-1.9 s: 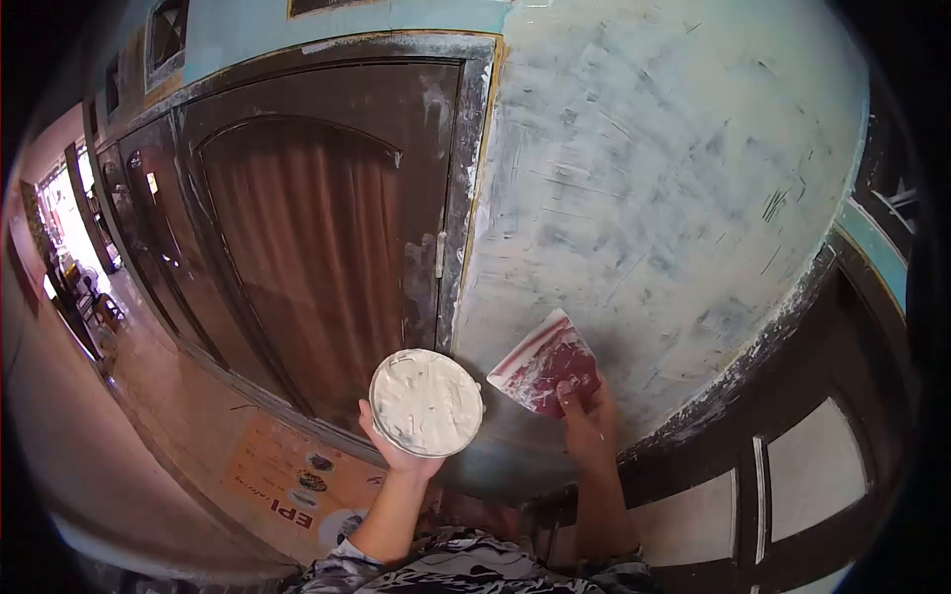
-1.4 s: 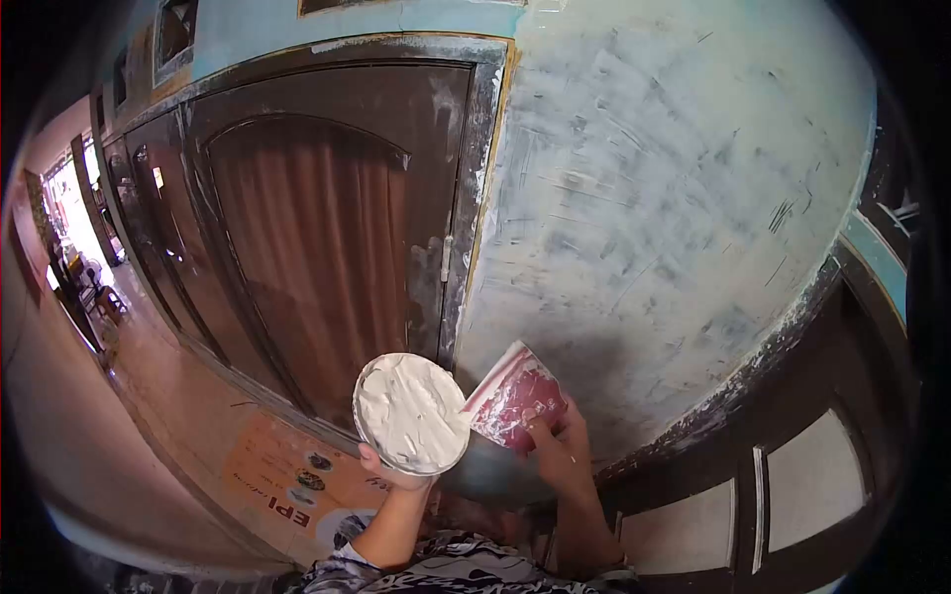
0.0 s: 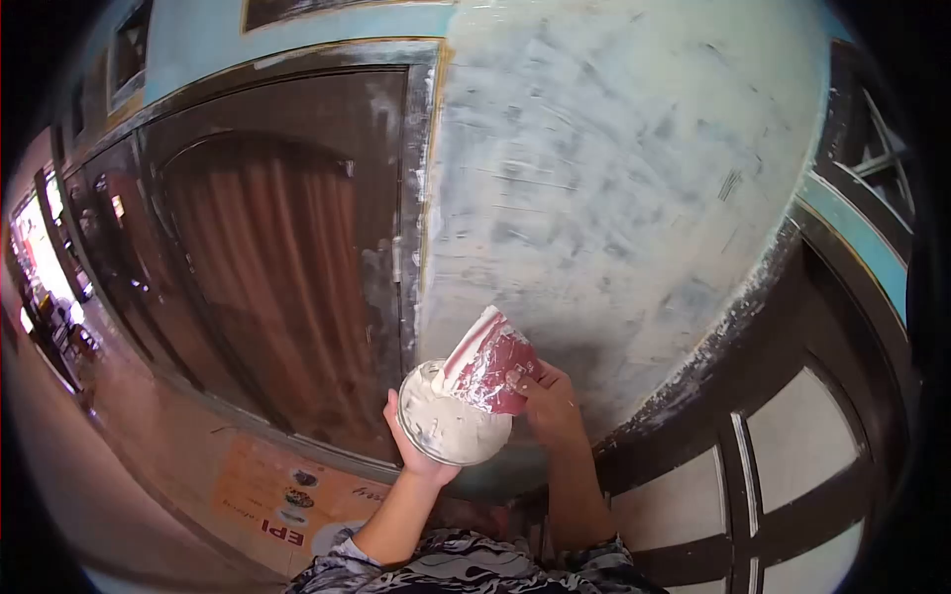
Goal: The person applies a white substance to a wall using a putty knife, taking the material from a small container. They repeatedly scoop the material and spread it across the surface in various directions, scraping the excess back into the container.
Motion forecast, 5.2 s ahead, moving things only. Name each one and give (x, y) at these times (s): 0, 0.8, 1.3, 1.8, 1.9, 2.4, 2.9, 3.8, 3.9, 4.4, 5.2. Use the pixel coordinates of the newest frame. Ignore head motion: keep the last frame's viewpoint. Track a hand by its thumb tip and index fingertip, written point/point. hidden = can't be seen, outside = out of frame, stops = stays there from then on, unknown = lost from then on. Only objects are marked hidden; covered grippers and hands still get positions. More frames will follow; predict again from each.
round plastic lid holding white putty: (450, 420) (668, 303) (676, 313) (650, 325) (643, 320) (632, 331) (628, 334) (620, 340) (617, 339) (613, 341) (605, 345)
red plastic putty knife: (489, 364) (760, 205) (774, 181) (773, 183) (774, 180) (779, 181) (780, 189) (783, 211) (770, 201) (723, 220) (734, 206)
left hand: (387, 392)/(444, 365) (610, 256)/(672, 258) (627, 266)/(682, 271) (598, 277)/(653, 281) (588, 275)/(647, 275) (577, 284)/(636, 287) unknown
right hand: (508, 375)/(502, 360) (773, 222)/(772, 209) (777, 201)/(780, 201) (783, 205)/(785, 204) (782, 204)/(783, 201) (785, 203)/(786, 205) (787, 212)/(790, 212) (781, 225)/(789, 196) (767, 234)/(776, 200) (715, 251)/(717, 218) (720, 245)/(725, 209)

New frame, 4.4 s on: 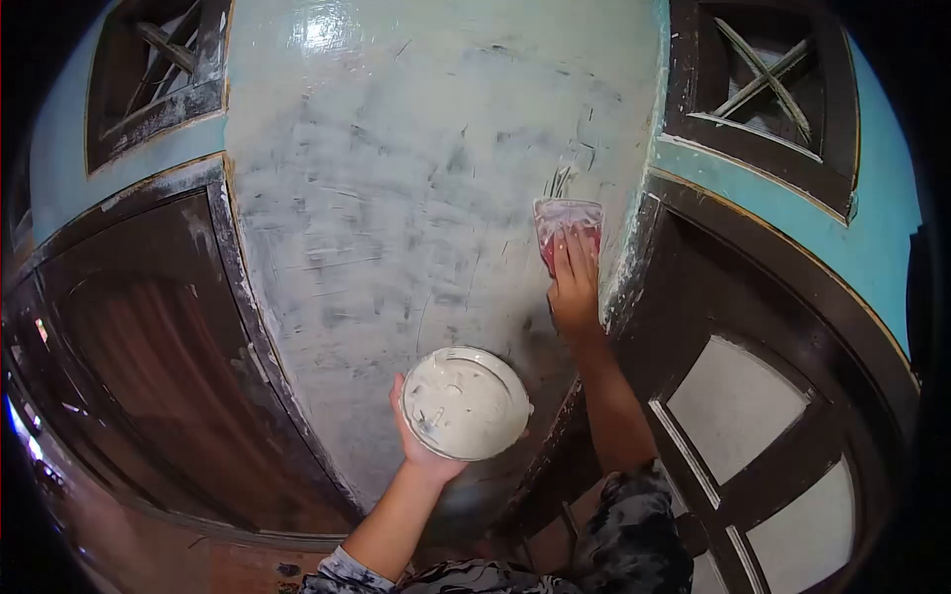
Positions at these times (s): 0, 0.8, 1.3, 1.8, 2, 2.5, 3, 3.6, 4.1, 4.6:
round plastic lid holding white putty: (464, 400) (449, 411) (439, 423) (437, 424) (437, 424) (439, 431) (435, 453) (426, 455) (413, 452) (416, 456)
red plastic putty knife: (568, 230) (579, 211) (583, 211) (587, 200) (563, 263) (598, 227) (537, 333) (552, 271) (543, 361) (513, 383)
right hand: (569, 265)/(560, 232) (575, 255)/(568, 218) (577, 252)/(572, 218) (577, 238)/(574, 206) (551, 297)/(549, 268) (590, 272)/(591, 239) (525, 364)/(522, 337) (539, 310)/(535, 275) (526, 397)/(523, 372) (501, 415)/(498, 388)

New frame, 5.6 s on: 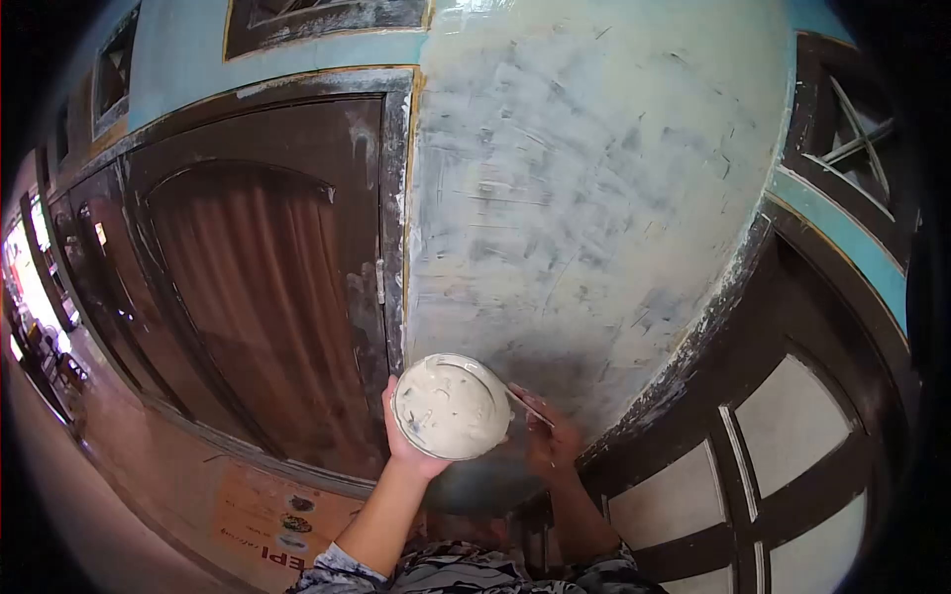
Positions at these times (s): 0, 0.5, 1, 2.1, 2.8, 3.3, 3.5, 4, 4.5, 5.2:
round plastic lid holding white putty: (452, 407) (421, 409) (407, 406) (416, 413) (429, 427) (456, 430) (462, 431) (483, 427) (573, 393) (635, 365)
red plastic putty knife: (526, 404) (487, 387) (491, 383) (475, 403) (494, 361) (487, 359) (484, 362) (492, 373) (608, 338) (686, 321)
left hand: (389, 376)/(452, 362) (357, 384)/(421, 364) (342, 386)/(406, 359) (344, 413)/(402, 372) (369, 447)/(420, 387) (393, 429)/(437, 394) (402, 420)/(447, 389) (423, 403)/(476, 379) (518, 365)/(570, 350) (589, 337)/(635, 329)
right hand: (532, 416)/(521, 398) (519, 418)/(496, 391) (519, 414)/(499, 393) (505, 431)/(478, 402) (514, 382)/(511, 357) (508, 378)/(502, 355) (504, 377)/(497, 355) (518, 388)/(501, 362) (628, 360)/(625, 333) (698, 339)/(701, 320)

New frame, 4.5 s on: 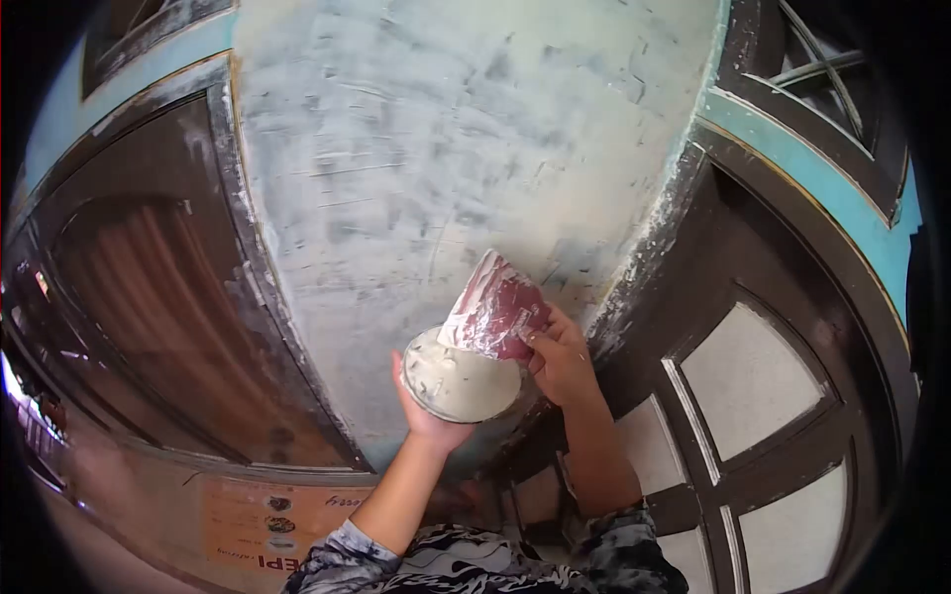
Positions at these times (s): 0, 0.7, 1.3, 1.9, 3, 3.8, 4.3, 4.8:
round plastic lid holding white putty: (461, 377) (534, 336) (548, 339) (526, 355) (518, 366) (519, 369) (520, 371) (514, 375)
red plastic putty knife: (495, 310) (593, 280) (602, 263) (606, 261) (606, 268) (612, 267) (606, 268) (621, 259)
left hand: (391, 353)/(452, 327) (473, 310)/(531, 294) (491, 315)/(551, 304) (469, 330)/(528, 320) (464, 344)/(519, 333) (466, 347)/(519, 333) (468, 349)/(519, 338) (462, 353)/(517, 341)
right hand: (521, 334)/(516, 301) (610, 301)/(613, 278) (618, 280)/(617, 263) (623, 282)/(615, 268) (627, 288)/(620, 270) (629, 289)/(623, 272) (628, 292)/(622, 275) (631, 283)/(629, 271)

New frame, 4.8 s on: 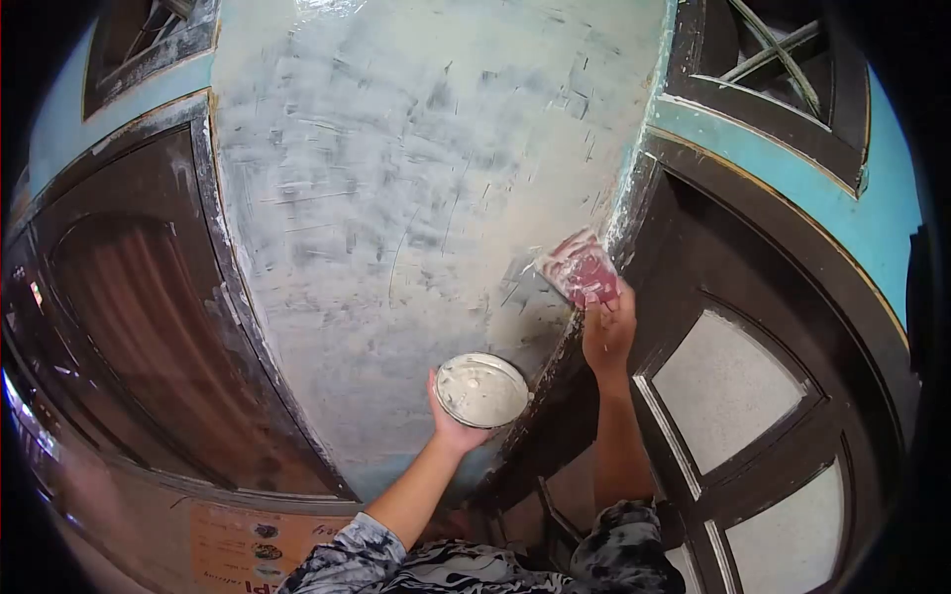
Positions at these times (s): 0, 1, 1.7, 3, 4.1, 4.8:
round plastic lid holding white putty: (481, 391) (478, 412) (465, 410) (402, 424) (388, 428) (374, 429)
red plastic putty knife: (580, 270) (543, 308) (561, 274) (542, 297) (512, 348) (525, 350)
left hand: (430, 370)/(483, 358) (427, 388)/(485, 378) (414, 386)/(470, 374) (346, 392)/(420, 387) (333, 398)/(407, 394) (317, 401)/(389, 394)
right hand: (591, 293)/(589, 281) (573, 305)/(570, 299) (576, 287)/(575, 276) (545, 316)/(534, 323) (505, 356)/(503, 361) (513, 357)/(513, 359)

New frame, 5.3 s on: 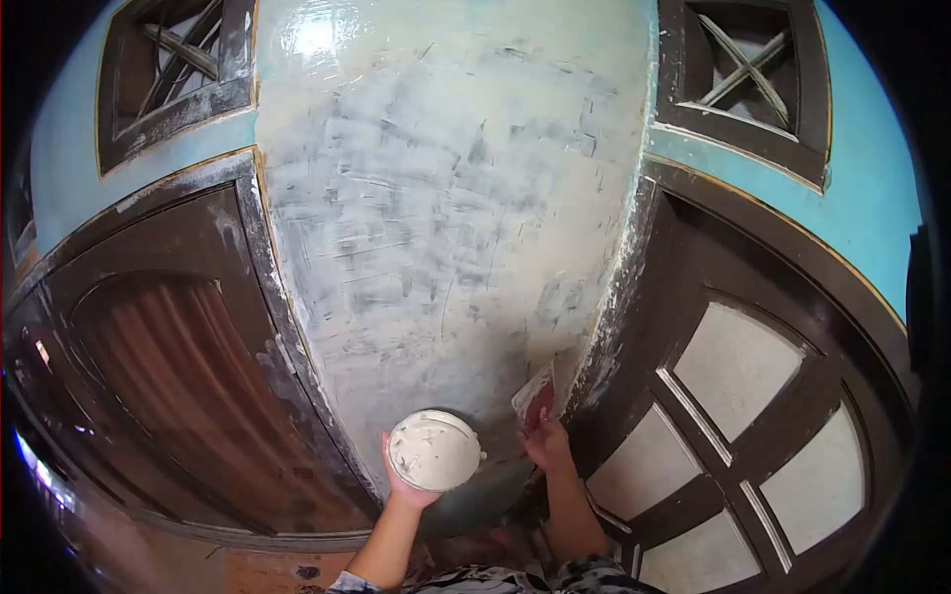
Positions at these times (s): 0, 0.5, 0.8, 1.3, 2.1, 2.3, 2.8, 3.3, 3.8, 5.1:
round plastic lid holding white putty: (434, 450) (397, 446) (356, 455) (352, 462) (401, 453) (410, 446) (396, 442) (384, 439) (368, 435) (384, 443)
red plastic putty knife: (535, 399) (450, 434) (410, 443) (414, 415) (406, 389) (400, 396) (397, 417) (379, 438) (397, 427) (366, 428)
left hand: (381, 431)/(440, 416) (343, 432)/(393, 406) (301, 454)/(347, 418) (292, 472)/(334, 425) (330, 444)/(387, 398) (336, 428)/(397, 386) unknown
right hand: (546, 407)/(543, 403) (479, 438)/(480, 425) (444, 481)/(433, 434) (432, 416)/(427, 426) (416, 364)/(400, 357) (414, 374)/(386, 381) (411, 398)/(385, 396) (428, 418)/(397, 423) (446, 419)/(406, 428) (404, 422)/(382, 423)

